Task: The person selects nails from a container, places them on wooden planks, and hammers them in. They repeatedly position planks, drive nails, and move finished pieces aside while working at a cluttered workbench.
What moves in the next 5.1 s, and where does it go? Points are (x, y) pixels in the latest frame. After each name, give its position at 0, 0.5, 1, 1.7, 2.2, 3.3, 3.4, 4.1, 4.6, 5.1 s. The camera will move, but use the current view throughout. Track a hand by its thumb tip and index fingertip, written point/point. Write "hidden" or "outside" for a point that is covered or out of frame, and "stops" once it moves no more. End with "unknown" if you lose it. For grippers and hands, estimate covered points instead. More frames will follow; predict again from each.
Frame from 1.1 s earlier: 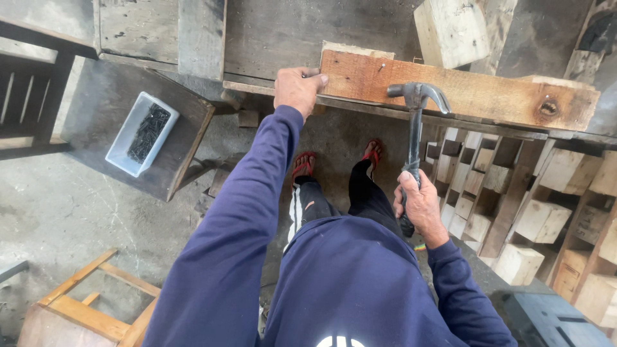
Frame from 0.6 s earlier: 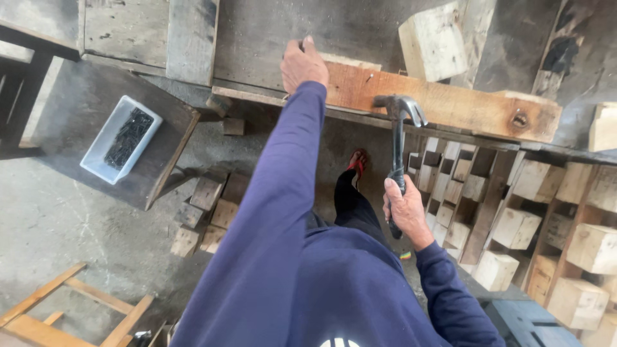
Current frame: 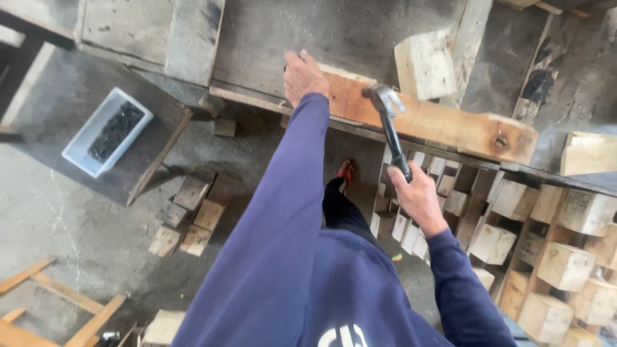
claw hammer with black grip: (391, 130) (519, 194) (588, 193) (389, 142) (375, 146) (368, 144) (373, 146) (367, 140) (410, 132) (523, 219)
handful of dark nails: (301, 59) (302, 60) (300, 68) (297, 78) (305, 102) (300, 109) (300, 109) hidden hidden hidden
left hand: (304, 48)/(298, 60) (307, 51)/(298, 62) (298, 56)/(290, 60) (293, 57)/(296, 47) (299, 78)/(301, 75) (305, 81)/(302, 85) (308, 82)/(306, 83) (332, 100)/(330, 89) (289, 61)/(291, 64) (287, 65)/(287, 68)
right hand: (390, 168)/(398, 175) (473, 171)/(460, 160) outside/(591, 182) (383, 175)/(381, 185) (369, 168)/(366, 180) (364, 178)/(362, 188) (365, 181)/(363, 190) (363, 179)/(364, 185) (381, 173)/(385, 171) (491, 215)/(464, 176)

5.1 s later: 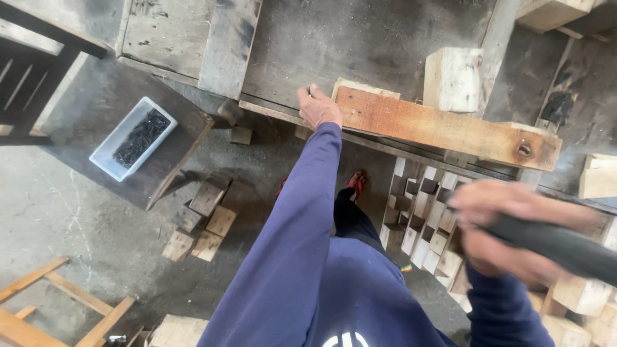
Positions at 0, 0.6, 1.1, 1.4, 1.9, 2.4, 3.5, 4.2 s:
claw hammer with black grip: (550, 243) (551, 230) (584, 218) (394, 135) (544, 226) (532, 200) (572, 160) (566, 163)
left hand: (311, 81)/(310, 83) (305, 82)/(306, 84) (304, 82)/(305, 86) (304, 83)/(305, 87) (303, 85)/(304, 89) (303, 85)/(304, 89) (392, 149)/(390, 154) (394, 144)/(396, 115)
right hand: (517, 238)/(489, 198) (494, 232)/(467, 192) (586, 255)/(563, 189) (402, 176)/(408, 178) (479, 227)/(467, 190) (455, 214)/(447, 189) (548, 176)/(555, 177) (407, 151)/(435, 137)

